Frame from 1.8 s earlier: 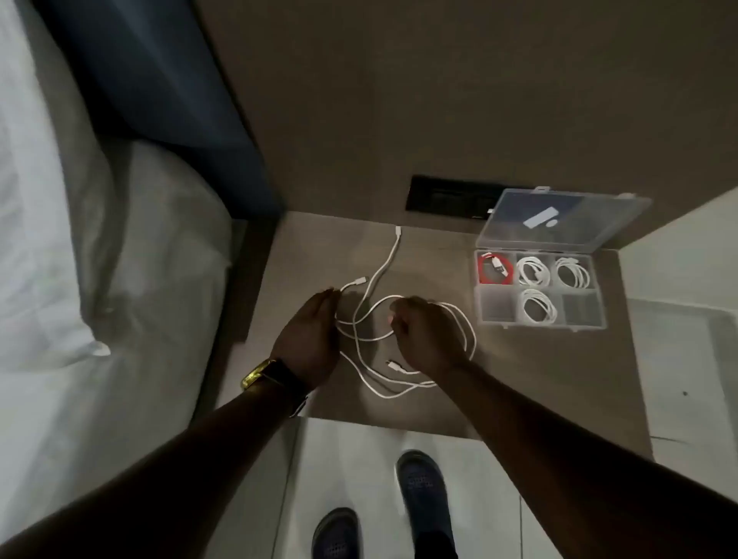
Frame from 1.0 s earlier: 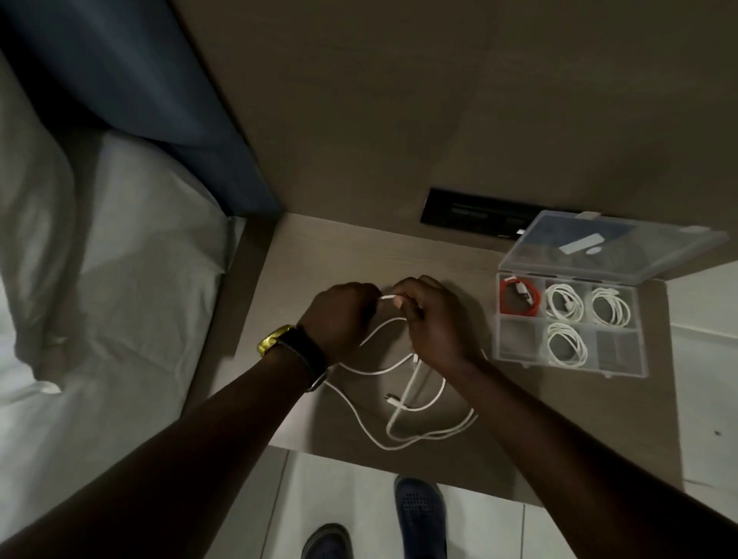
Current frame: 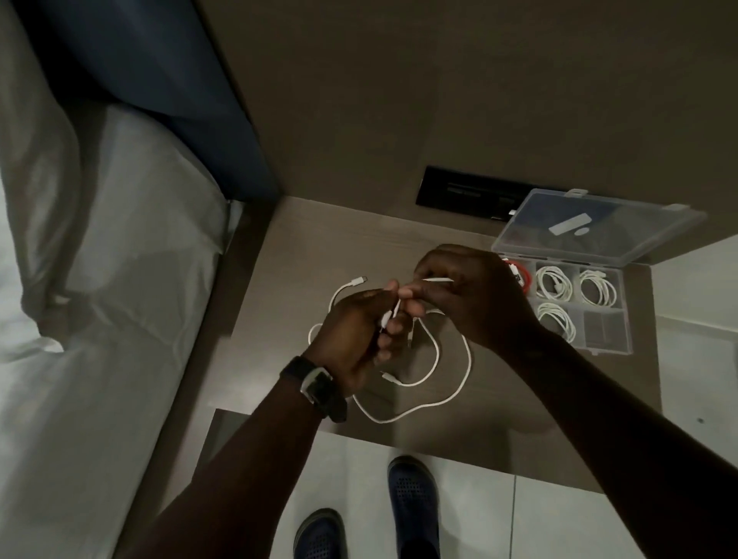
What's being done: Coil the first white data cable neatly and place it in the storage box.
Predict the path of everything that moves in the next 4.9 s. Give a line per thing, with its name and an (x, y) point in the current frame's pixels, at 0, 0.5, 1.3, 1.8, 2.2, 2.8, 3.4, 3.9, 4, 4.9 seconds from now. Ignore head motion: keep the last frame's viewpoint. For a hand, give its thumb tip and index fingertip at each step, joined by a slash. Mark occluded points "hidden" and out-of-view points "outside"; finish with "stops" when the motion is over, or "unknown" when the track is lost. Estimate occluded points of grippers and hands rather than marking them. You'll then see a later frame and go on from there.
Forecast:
white data cable: (401, 302) (360, 312) (340, 300) (396, 289) (376, 295) (411, 314) (439, 334) (441, 363) (443, 362) (484, 379)
left hand: (396, 287)/(420, 313) (337, 255)/(349, 235) (316, 238)/(333, 228) (396, 273)/(416, 288) (376, 265)/(393, 277) (393, 277)/(411, 287) (442, 321)/(457, 353) (447, 353)/(462, 365) (446, 354)/(468, 362) (468, 368)/(495, 345)
right hand: (409, 277)/(419, 285) (381, 374)/(382, 377) (381, 384)/(369, 397) (419, 269)/(406, 282) (416, 381)/(422, 392) (428, 308)/(410, 323) (447, 350)/(462, 342) (457, 329)/(457, 332) (454, 326)/(458, 330) (478, 364)/(473, 335)

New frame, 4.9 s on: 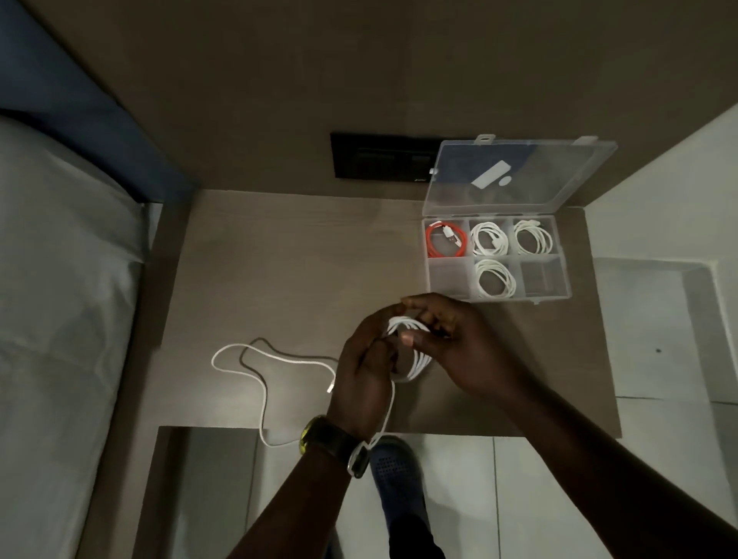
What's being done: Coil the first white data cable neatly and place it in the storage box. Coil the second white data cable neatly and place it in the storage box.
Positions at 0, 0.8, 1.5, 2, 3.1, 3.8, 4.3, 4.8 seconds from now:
white data cable: (409, 346) (484, 269) (476, 278) (479, 279) (453, 295) stops
white data cable: (277, 369) (277, 369) (277, 369) (277, 369) (337, 377) (380, 379) (393, 344) (406, 339)
left hand: (391, 338)/(416, 309) (433, 269)/(442, 259) (458, 306)/(452, 276) (464, 306)/(454, 279) (330, 355)/(336, 351) (339, 289)/(308, 264) (297, 271)/(317, 309) (359, 286)/(379, 306)
right hand: (400, 332)/(394, 302) (461, 268)/(458, 259) (470, 291)/(465, 270) (459, 304)/(463, 278) (371, 392)/(390, 387) (368, 282)/(361, 280) (388, 248)/(379, 249) (405, 255)/(400, 256)

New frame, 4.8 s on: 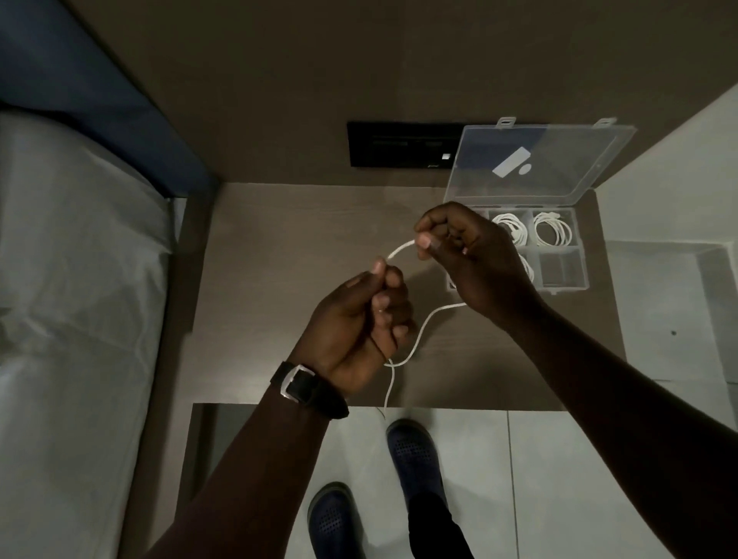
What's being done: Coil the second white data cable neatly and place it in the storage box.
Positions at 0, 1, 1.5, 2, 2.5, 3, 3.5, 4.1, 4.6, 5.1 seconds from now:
white data cable: (427, 313) (380, 281) (365, 262) (417, 275) (429, 308) (392, 293) (436, 308) (450, 304) (461, 286) (481, 288)
left hand: (382, 263)/(403, 280) (379, 255)/(400, 249) (354, 235)/(368, 221) (399, 270)/(421, 266) (430, 300)/(455, 310) (378, 254)/(399, 259) (434, 295)/(448, 321) (457, 292)/(475, 311) (460, 273)/(481, 285) (460, 268)/(463, 276)
right hand: (424, 235)/(419, 236) (417, 317)/(426, 332) (398, 327)/(386, 331) (424, 266)/(414, 272) (442, 270)/(451, 270) (407, 330)/(391, 341) (451, 287)/(448, 290) (461, 263)/(459, 271) (467, 232)/(464, 246) (488, 238)/(486, 255)

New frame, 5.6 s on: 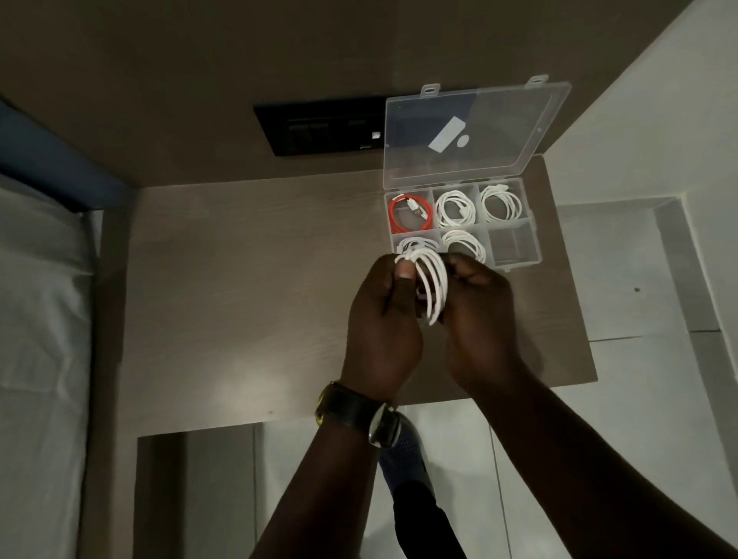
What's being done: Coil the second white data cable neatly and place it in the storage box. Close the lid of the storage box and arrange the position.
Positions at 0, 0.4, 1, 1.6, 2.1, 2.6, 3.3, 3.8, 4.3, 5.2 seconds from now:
white data cable: (427, 284) (467, 274) (554, 245) (580, 213) (568, 228) (554, 241) (525, 254) stops
clear plastic storage box with lid: (459, 226) (459, 226) (459, 226) (459, 226) (459, 226) (459, 226) (459, 226) (459, 226) (459, 226) (449, 242)
left hand: (405, 262)/(427, 270) (433, 258)/(447, 269) (499, 248)/(491, 257) (518, 218)/(516, 230) (516, 233)/(512, 232) (498, 237)/(503, 235) (463, 213)/(464, 213) (496, 237)/(504, 232) (365, 141)/(360, 137) (428, 99)/(409, 118)
right hand: (420, 262)/(412, 254) (438, 294)/(426, 264) (537, 255)/(533, 237) (545, 218)/(545, 206) (537, 228)/(530, 216) (527, 235)/(520, 237) (527, 214)/(540, 220) (540, 216)/(544, 225) (529, 234)/(535, 233) (506, 258)/(514, 263)

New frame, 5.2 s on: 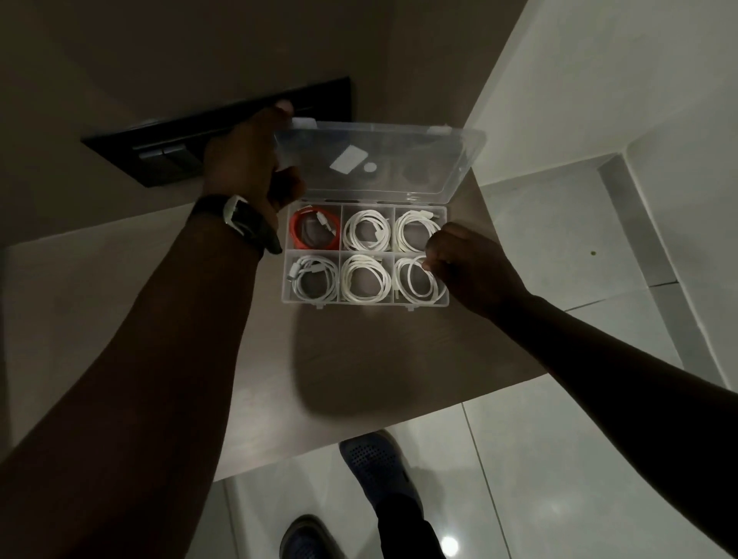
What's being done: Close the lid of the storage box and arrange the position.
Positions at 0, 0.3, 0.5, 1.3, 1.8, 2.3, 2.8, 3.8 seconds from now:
clear plastic storage box with lid: (367, 250) (366, 244) (365, 243) (360, 235) (361, 233) (358, 229) (350, 219) (340, 204)
left hand: (284, 100)/(277, 124) (288, 234)/(280, 212) (299, 278)/(287, 247) (297, 282)/(289, 237) (320, 292)/(298, 244) (319, 287)/(295, 240) (274, 282)/(271, 258) (266, 252)/(262, 239)
right hand: (427, 259)/(437, 263) (438, 255)/(464, 257) (442, 257)/(445, 262) (424, 282)/(438, 243) (404, 289)/(433, 239) (414, 279)/(438, 228) (429, 240)/(424, 204) (416, 224)/(415, 198)

